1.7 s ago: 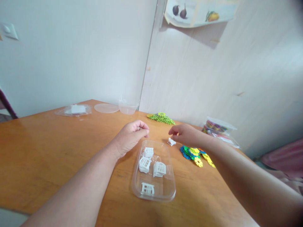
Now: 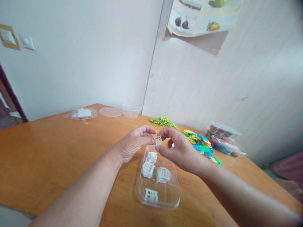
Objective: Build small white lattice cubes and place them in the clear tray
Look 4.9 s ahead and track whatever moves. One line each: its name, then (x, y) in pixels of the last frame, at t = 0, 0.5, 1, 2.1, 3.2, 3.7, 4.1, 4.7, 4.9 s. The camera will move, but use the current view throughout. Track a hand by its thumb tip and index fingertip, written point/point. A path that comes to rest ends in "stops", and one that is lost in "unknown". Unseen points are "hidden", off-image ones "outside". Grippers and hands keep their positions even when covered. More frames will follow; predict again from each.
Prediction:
white lattice piece: (158, 141) (158, 147) (152, 187) (151, 194) stops
white lattice piece: hidden hidden (175, 147) hidden (175, 144) (158, 139) (156, 143) (153, 156) (152, 184)
right hand: (159, 148)/(159, 138) (161, 153)/(157, 146) (160, 195)/(160, 188) (164, 168)/(157, 169) (178, 146)/(176, 141) (161, 144)/(158, 135) (159, 149)/(158, 140) (160, 154)/(158, 157) (160, 176)/(156, 184)

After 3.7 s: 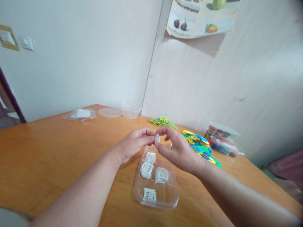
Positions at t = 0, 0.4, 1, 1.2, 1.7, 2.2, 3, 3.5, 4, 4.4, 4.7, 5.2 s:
white lattice piece: (157, 139) (155, 143) (152, 156) (151, 184) (150, 194) stops
white lattice piece: hidden hidden hidden hidden (173, 148) (173, 147) (173, 146) (165, 136) (156, 140) (157, 139) (156, 139) (154, 144)
left hand: (156, 138)/(156, 138) (155, 140)/(154, 135) (153, 136)/(151, 133) (152, 136)/(151, 133) (152, 136)/(151, 134) (151, 135)/(151, 134) (151, 136)/(151, 135) (156, 140)/(155, 138) (155, 138)/(156, 138) (157, 137)/(158, 139) (156, 135)/(155, 140) (154, 139)/(154, 137)
right hand: (160, 145)/(157, 135) (158, 149)/(157, 140) (159, 154)/(156, 157) (158, 176)/(155, 184) (158, 189)/(156, 200) (170, 150)/(162, 151) (177, 148)/(172, 144) (167, 142)/(164, 135) (159, 146)/(157, 136) (158, 144)/(159, 137) (159, 142)/(159, 142) (158, 146)/(158, 141)

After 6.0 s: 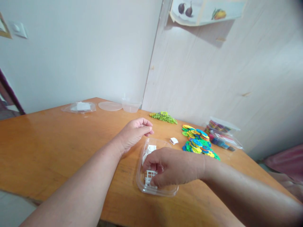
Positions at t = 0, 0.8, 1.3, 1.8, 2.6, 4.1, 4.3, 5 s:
white lattice piece: hidden hidden hidden (174, 140) (177, 162) (159, 130) (158, 130) (155, 138)
left hand: (151, 129)/(152, 128) (151, 128)/(151, 127) (151, 128)/(151, 128) (152, 129)/(151, 128) (152, 129)/(152, 129) (160, 132)/(157, 134) (157, 131)/(155, 133) (158, 135)/(156, 131)
right hand: (158, 184)/(151, 181) (171, 140)/(166, 139) (178, 144)/(171, 137) (176, 143)/(174, 139) (180, 159)/(179, 155) (163, 135)/(165, 135) (165, 127)/(165, 131) (160, 138)/(160, 137)

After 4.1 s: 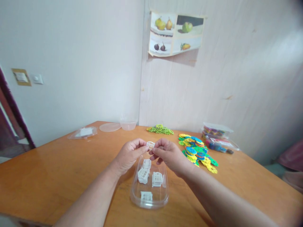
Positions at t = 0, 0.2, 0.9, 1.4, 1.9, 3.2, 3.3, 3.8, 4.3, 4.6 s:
white lattice piece: (151, 144) (150, 144) (149, 153) (147, 190) (147, 196) stops
white lattice piece: (163, 156) (163, 156) (163, 156) (163, 156) (163, 156) (164, 148) (165, 148) (151, 151) (148, 149) (147, 153)
right hand: (152, 149)/(155, 148) (154, 142)/(155, 145) (152, 152)/(152, 151) (155, 183)/(148, 190) (150, 185)/(149, 192) (164, 151)/(167, 154) (165, 146)/(166, 151) (154, 147)/(153, 150) (152, 151)/(151, 152) (152, 153)/(150, 152)

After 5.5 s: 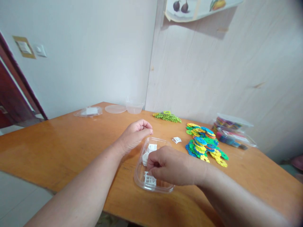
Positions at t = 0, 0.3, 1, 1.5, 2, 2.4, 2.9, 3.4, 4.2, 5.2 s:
white lattice piece: (177, 139) (177, 139) (177, 139) (177, 139) (177, 139) (177, 139) (177, 139) (177, 138) (159, 137) (157, 132)
right hand: (158, 172)/(158, 178) (158, 173)/(159, 180) (155, 166)/(156, 174) (153, 172)/(153, 178) (177, 133)/(171, 134) (182, 140)/(176, 135) (178, 141)/(175, 138) (177, 139)/(177, 137) (159, 136)/(158, 136) (159, 136)/(161, 140)

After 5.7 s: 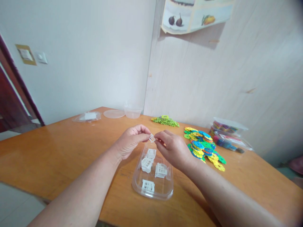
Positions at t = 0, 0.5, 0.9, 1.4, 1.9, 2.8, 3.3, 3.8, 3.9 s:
white lattice piece: (152, 137) (154, 137) (154, 139) (153, 141) (149, 169) (148, 185) stops
right hand: (159, 142)/(155, 139) (157, 138)/(155, 138) (155, 139)/(157, 138) (159, 140)/(155, 138) (157, 163)/(149, 163) (151, 174)/(151, 181) (148, 175)/(144, 180) (180, 137)/(175, 136) (181, 140)/(175, 137)

